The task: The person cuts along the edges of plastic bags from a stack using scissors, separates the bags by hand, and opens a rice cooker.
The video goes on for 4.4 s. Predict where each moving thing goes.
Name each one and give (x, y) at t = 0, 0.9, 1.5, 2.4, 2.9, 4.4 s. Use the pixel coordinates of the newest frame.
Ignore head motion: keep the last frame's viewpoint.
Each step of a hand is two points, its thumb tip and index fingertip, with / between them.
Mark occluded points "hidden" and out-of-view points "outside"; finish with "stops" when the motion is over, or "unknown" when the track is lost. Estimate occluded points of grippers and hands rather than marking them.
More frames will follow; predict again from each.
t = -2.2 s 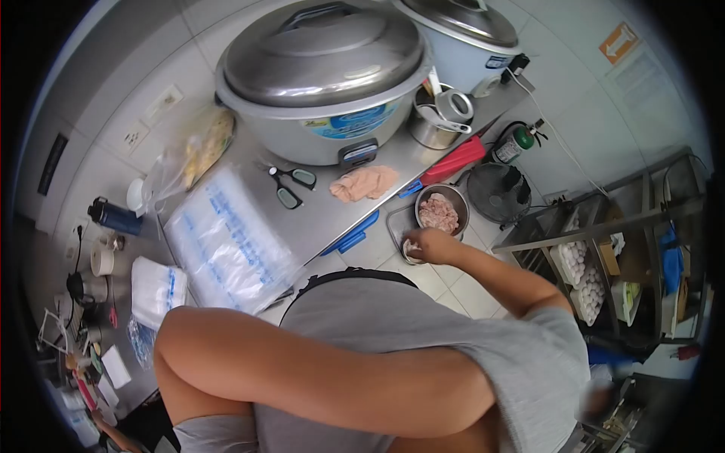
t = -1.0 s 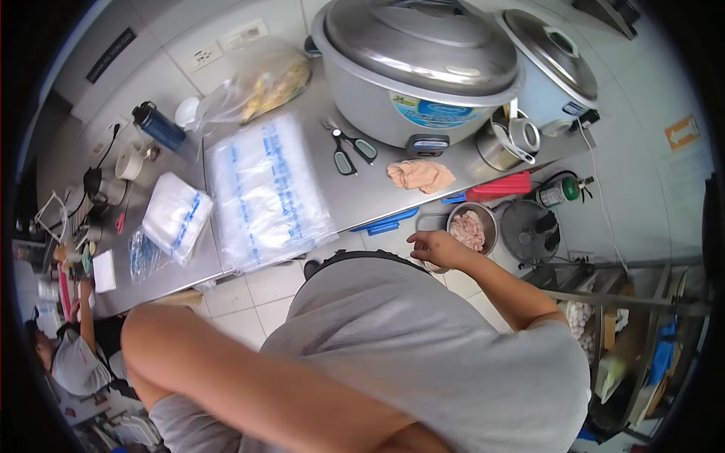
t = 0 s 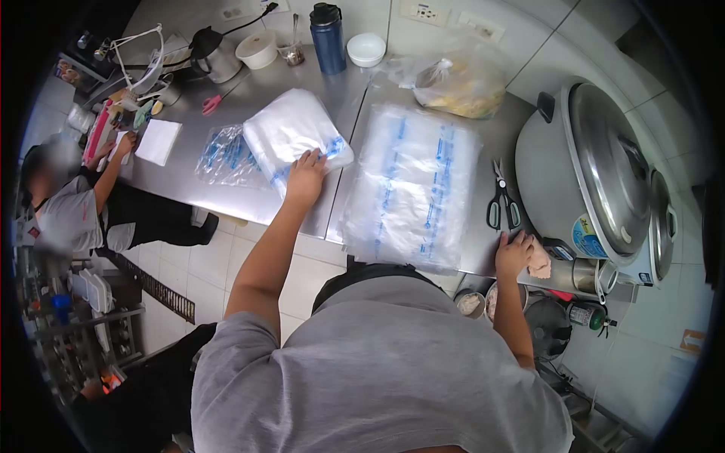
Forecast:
black and green scissors: (502, 200) (502, 200) (502, 200) (501, 223) (506, 267) (503, 255)
clear plastic bag with blue print: (297, 137) (313, 133) (412, 161) (401, 165) (410, 171) (418, 176)
left hand: (327, 171)/(321, 155) (292, 130)/(282, 106) (425, 202)/(444, 191) (434, 210)/(429, 208) (453, 224)/(444, 217) (470, 216)/(472, 215)
right hand: (504, 236)/(525, 231) (334, 125)/(337, 104) (460, 205)/(456, 204) (499, 235)/(508, 228) (518, 280)/(491, 257) (524, 256)/(489, 258)

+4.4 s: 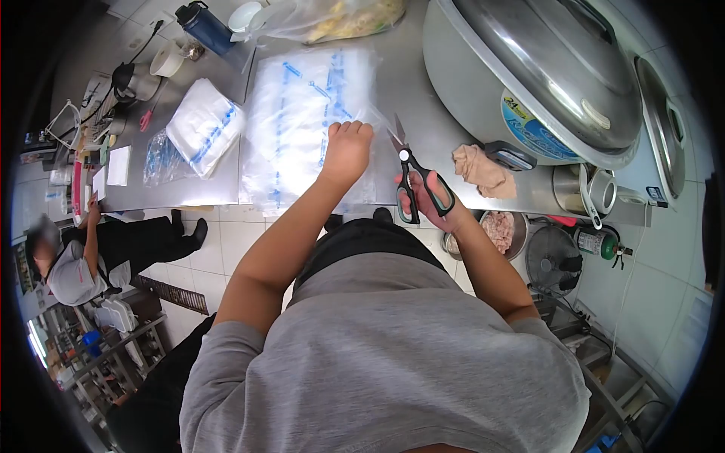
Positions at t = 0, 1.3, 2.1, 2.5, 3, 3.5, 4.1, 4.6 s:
black and green scissors: (413, 176) (425, 194) (435, 201) (436, 207) (434, 203) (432, 178) (410, 114) (396, 90)
clear plastic bag with blue print: (315, 114) (325, 120) (342, 126) (342, 129) (349, 138) (359, 145) (350, 146) (332, 157)
left hand: (365, 139)/(367, 137) (387, 153)/(389, 151) (405, 168)/(407, 166) (403, 169)/(402, 167) (411, 186)/(412, 184) (417, 212)/(417, 210) (393, 227)/(392, 226) (331, 181)/(326, 168)
right hand: (437, 170)/(396, 183) (436, 187)/(406, 202) (443, 194)/(411, 204) (443, 205)/(415, 212) (441, 195)/(412, 204) (436, 164)/(410, 182) (408, 101)/(398, 122) (382, 105)/(394, 97)

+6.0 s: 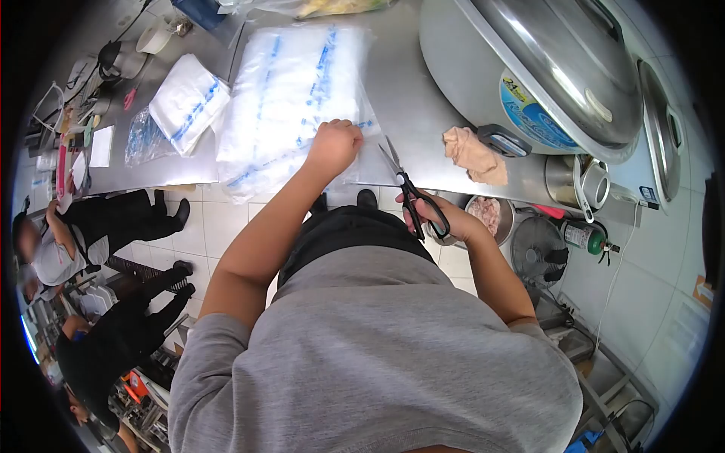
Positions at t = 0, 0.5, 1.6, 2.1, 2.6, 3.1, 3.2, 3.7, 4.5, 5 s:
black and green scissors: (411, 196) (408, 187) (414, 189) (415, 183) (414, 179) (417, 167) (420, 159) (408, 111) (419, 160) (415, 185)
clear plastic bag with blue print: (300, 127) (313, 126) (318, 121) (323, 121) (321, 122) (329, 126) (334, 128) (334, 140) (304, 131) (298, 137)
left hand: (360, 144)/(356, 141) (368, 143)/(364, 143) (386, 147)/(387, 145) (387, 155)/(392, 151) (389, 156)/(391, 151) (397, 175)/(402, 172) (398, 182)/(404, 179) (404, 207)/(406, 201) (363, 138)/(354, 121) (339, 155)/(332, 152)
right hand: (416, 202)/(399, 203) (427, 181)/(392, 197) (408, 194)/(404, 200) (413, 180)/(404, 188) (407, 175)/(404, 188) (413, 161)/(408, 177) (415, 152)/(411, 171) (397, 100)/(396, 117) (411, 168)/(411, 170) (425, 185)/(403, 199)

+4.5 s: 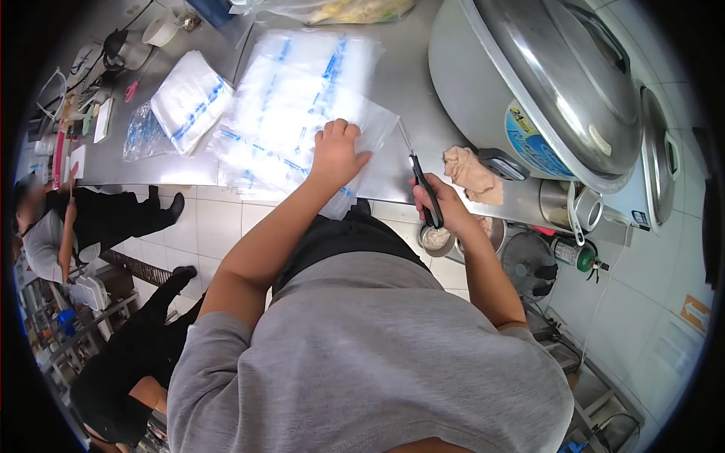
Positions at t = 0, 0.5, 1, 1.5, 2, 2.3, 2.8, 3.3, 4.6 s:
black and green scissors: (420, 179) (414, 204) (414, 202) (421, 200) (419, 200) (419, 197) (412, 201) (405, 198) (391, 203)
left hand: (366, 153)/(358, 135) (342, 169)/(335, 165) (371, 165)/(369, 153) (374, 160)/(372, 152) (382, 171)/(377, 158) (382, 170)/(379, 157) (378, 172)/(377, 167) (383, 186)/(384, 184) (342, 165)/(325, 130)
right hand: (412, 187)/(411, 187) (425, 205)/(402, 216) (430, 196)/(402, 213) (443, 192)/(406, 212) (441, 190)/(404, 210) (440, 189)/(402, 207) (425, 203)/(399, 213) (432, 192)/(388, 205) (422, 193)/(372, 208)

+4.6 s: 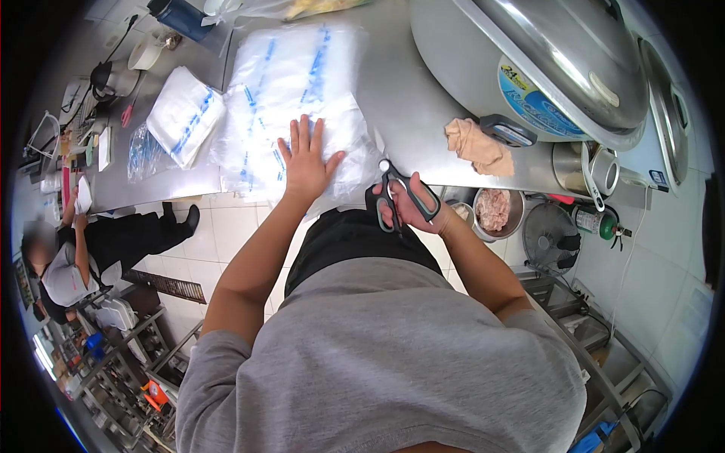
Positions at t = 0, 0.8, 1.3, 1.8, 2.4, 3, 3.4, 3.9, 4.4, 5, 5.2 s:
black and green scissors: (393, 186) (388, 175) (390, 174) (396, 174) (398, 152) (385, 78) (387, 79) (407, 83) stops
clear plastic bag with blue print: (308, 139) (304, 138) (308, 140) (309, 136) (326, 120) (332, 131) (288, 107) (296, 112) (311, 120) (316, 116) (316, 116)
left hand: (340, 153)/(318, 121) (345, 155)/(315, 119) (357, 182)/(357, 163) (361, 172)/(358, 161) (356, 197)/(357, 194) (362, 225)/(360, 225) (290, 157)/(285, 156) (299, 161)/(292, 150) (234, 140)/(236, 127) (256, 146)/(249, 132) (254, 163)/(259, 152)
right hand: (424, 171)/(375, 193) (411, 168)/(369, 182) (407, 169)/(375, 180) (415, 159)/(380, 183) (414, 142)/(379, 161) (379, 64)/(369, 85) (369, 84)/(381, 91) (398, 105)/(424, 89) (352, 140)/(375, 138) (320, 143)/(348, 137) (323, 157)/(342, 146)

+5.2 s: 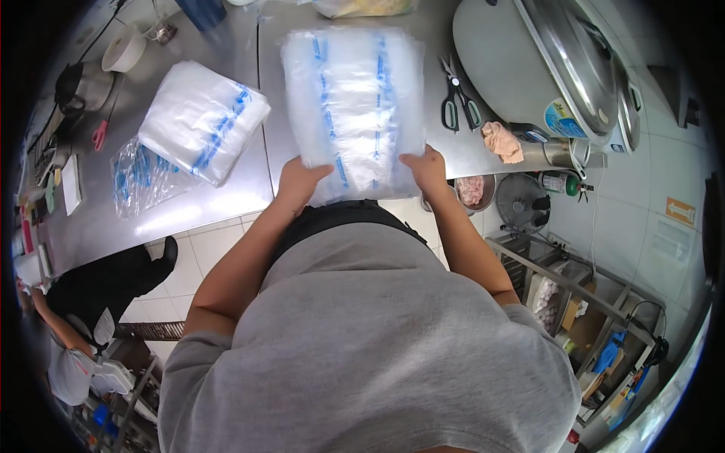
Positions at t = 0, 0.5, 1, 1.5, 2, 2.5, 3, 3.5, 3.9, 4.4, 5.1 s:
clear plastic bag with blue print: (356, 119) (361, 121) (356, 100) (358, 101) (354, 103) (362, 95) (353, 78) stops
large stack of clear plastic sheets: (356, 116) (361, 118) (355, 97) (356, 89) stops
clear plastic bag with blue print: (204, 121) (204, 121) (204, 121) (204, 121) (204, 121) (204, 121) (204, 121) (204, 121) (204, 121) (200, 113) (190, 113)
left hand: (330, 169)/(320, 158) (324, 174)/(326, 162) (300, 132)/(291, 126) (291, 134)/(281, 123) (303, 142)/(293, 122) (334, 91)/(331, 66) (335, 89)/(328, 63) (361, 55)/(356, 28) (328, 66)/(326, 34) (222, 116)/(221, 114) (219, 133)/(215, 135)
right hand: (400, 160)/(407, 148) (420, 164)/(421, 152) (413, 132)/(429, 114) (335, 168)/(332, 151) (337, 147)/(336, 135) (333, 116)/(339, 86) (372, 89)/(397, 68) (372, 94)/(391, 69) (381, 93)/(394, 73) (493, 145)/(501, 145) (209, 105)/(220, 104)

